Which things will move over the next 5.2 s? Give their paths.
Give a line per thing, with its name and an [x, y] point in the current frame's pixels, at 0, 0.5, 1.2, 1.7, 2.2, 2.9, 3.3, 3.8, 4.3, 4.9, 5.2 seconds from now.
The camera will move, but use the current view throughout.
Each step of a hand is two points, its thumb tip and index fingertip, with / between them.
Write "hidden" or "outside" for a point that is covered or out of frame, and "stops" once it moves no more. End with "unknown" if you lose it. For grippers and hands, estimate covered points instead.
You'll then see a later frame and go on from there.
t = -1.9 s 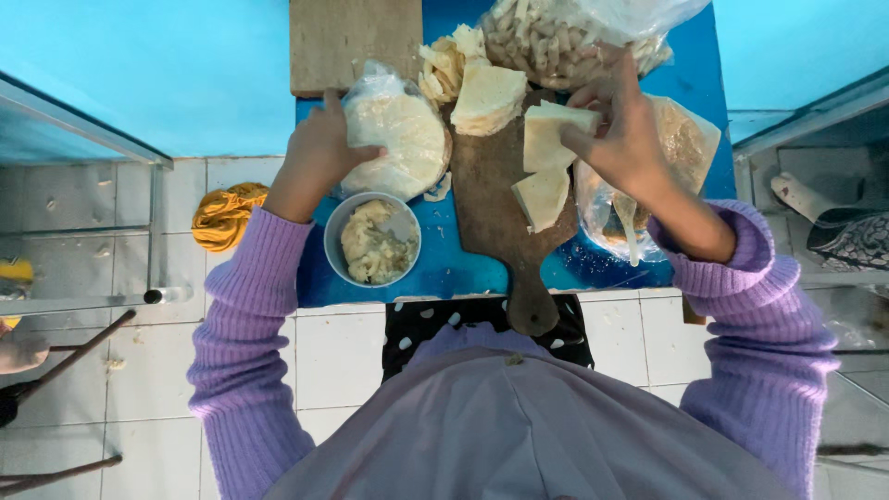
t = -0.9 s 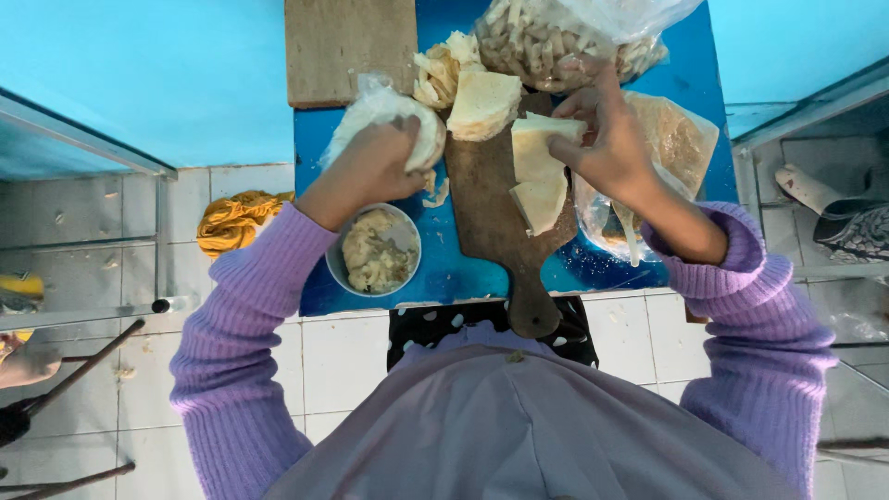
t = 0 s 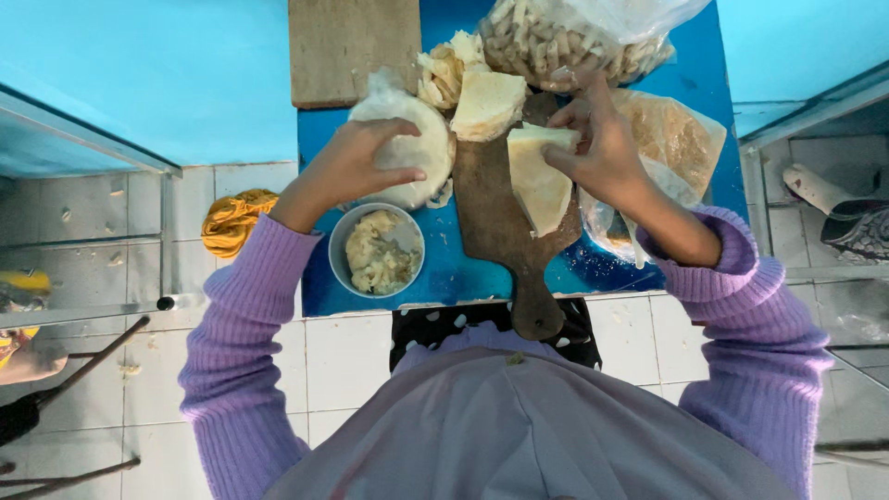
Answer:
stack of wedge-cut wrappers: [539, 156] [541, 161] [526, 158] [470, 157] [387, 147] [394, 145] [394, 146] [394, 148] [386, 145] stops
left hand: [411, 164]/[405, 127] [360, 102]/[344, 109] [375, 60]/[366, 28] [396, 97]/[414, 91] [398, 129]/[384, 87] [394, 141]/[382, 110] [389, 141]/[389, 119] [391, 142]/[388, 119] [310, 74]/[316, 48] [383, 178]/[367, 116] [376, 203]/[352, 122]
right hand: [545, 150]/[573, 72] [548, 156]/[569, 80] [537, 153]/[556, 76] [498, 140]/[520, 32] [398, 123]/[390, 44] [524, 61]/outside [541, 70]/[547, 43] [483, 127]/[465, 62] [398, 143]/[390, 47] [450, 122]/[428, 67] [505, 123]/[492, 65]

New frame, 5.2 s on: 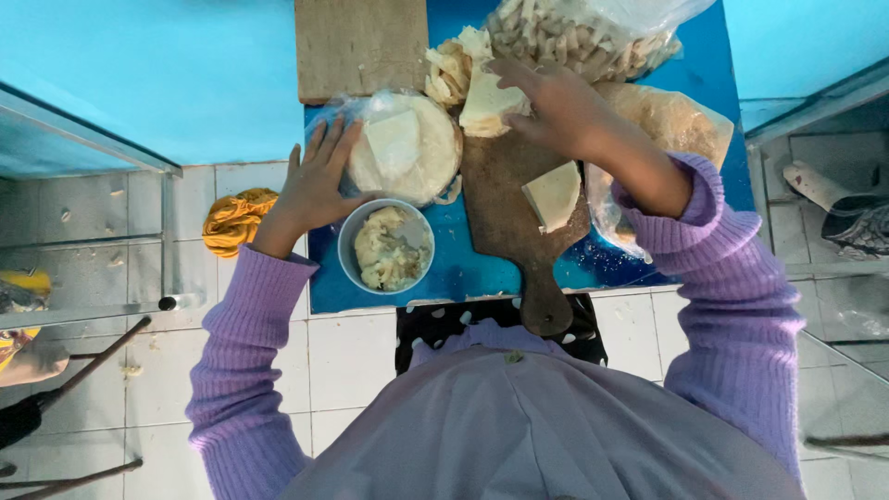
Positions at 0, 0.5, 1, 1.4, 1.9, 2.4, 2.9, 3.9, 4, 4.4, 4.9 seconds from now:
small stack of wedge-cut wrappers: [553, 196] [553, 196] [554, 202] [566, 217] [539, 228] [506, 225] [502, 222] stops
left hand: [380, 201]/[356, 119] [329, 184]/[306, 127] [442, 289]/[435, 258] [546, 318]/[544, 273] [534, 304]/[530, 287] [499, 251]/[490, 240] [496, 249]/[486, 233] [491, 255]/[475, 235] [491, 253]/[476, 233] [484, 255]/[478, 231] [497, 256]/[481, 234]
right hand: [510, 120]/[498, 62] [561, 205]/[531, 149] [551, 206]/[525, 135] [561, 217]/[578, 152] [555, 227]/[576, 180] [509, 271]/[534, 234] [516, 263]/[535, 222] [531, 206]/[542, 179] [522, 234]/[541, 202] [504, 266]/[520, 229] [523, 246]/[534, 210]

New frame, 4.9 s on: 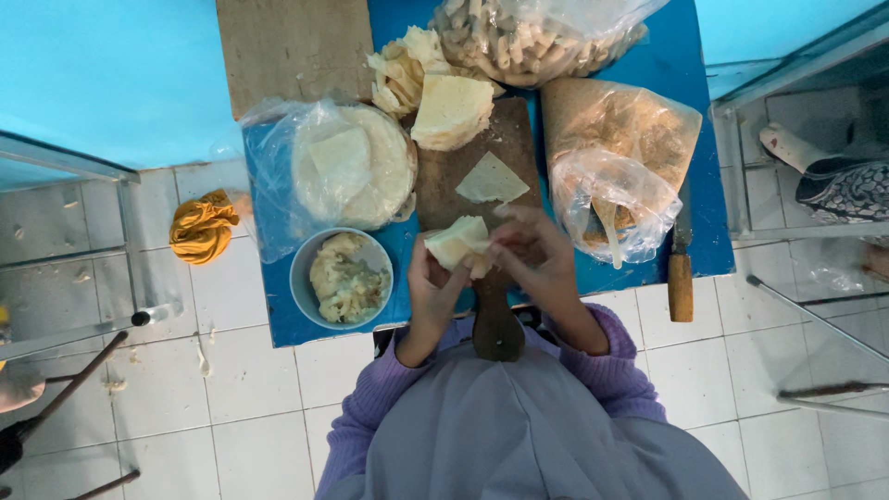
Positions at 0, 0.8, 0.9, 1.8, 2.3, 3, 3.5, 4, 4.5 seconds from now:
left hand: [470, 258]/[453, 235] [462, 257]/[446, 239] [461, 258]/[446, 238] [468, 263]/[451, 238] [455, 259]/[445, 242] [456, 260]/[449, 236] [473, 267]/[460, 243] [452, 262]/[440, 241] [453, 262]/[440, 242]
right hand: [495, 248]/[504, 210] [500, 207]/[502, 184] [497, 211]/[499, 187] [485, 255]/[497, 225] [515, 200]/[515, 183] [476, 285]/[494, 246] [497, 250]/[512, 214] [505, 225]/[506, 212] [497, 241]/[500, 226]

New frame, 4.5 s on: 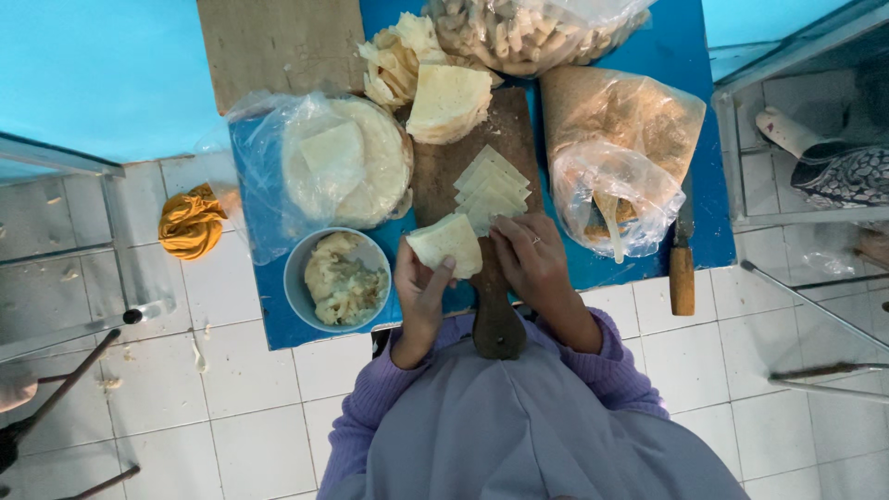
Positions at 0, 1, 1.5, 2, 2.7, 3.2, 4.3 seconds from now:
thin wedge wrapper sheet: hidden [490, 236] [503, 201] [494, 222] stops
torn wrapper scrap: hidden hidden [475, 245] [474, 253] [472, 152] hidden hidden
left hand: [450, 257]/[436, 236] [464, 259]/[452, 236] [445, 265]/[435, 239] [445, 276]/[430, 244] [452, 272]/[439, 247] [457, 268]/[444, 239] [441, 267]/[426, 246]
right hand: [494, 234]/[498, 219] [499, 241]/[516, 197] [526, 210]/[539, 194] [495, 265]/[522, 234] [506, 170]/[526, 104] [470, 282]/[483, 243] [524, 220]/[529, 209]

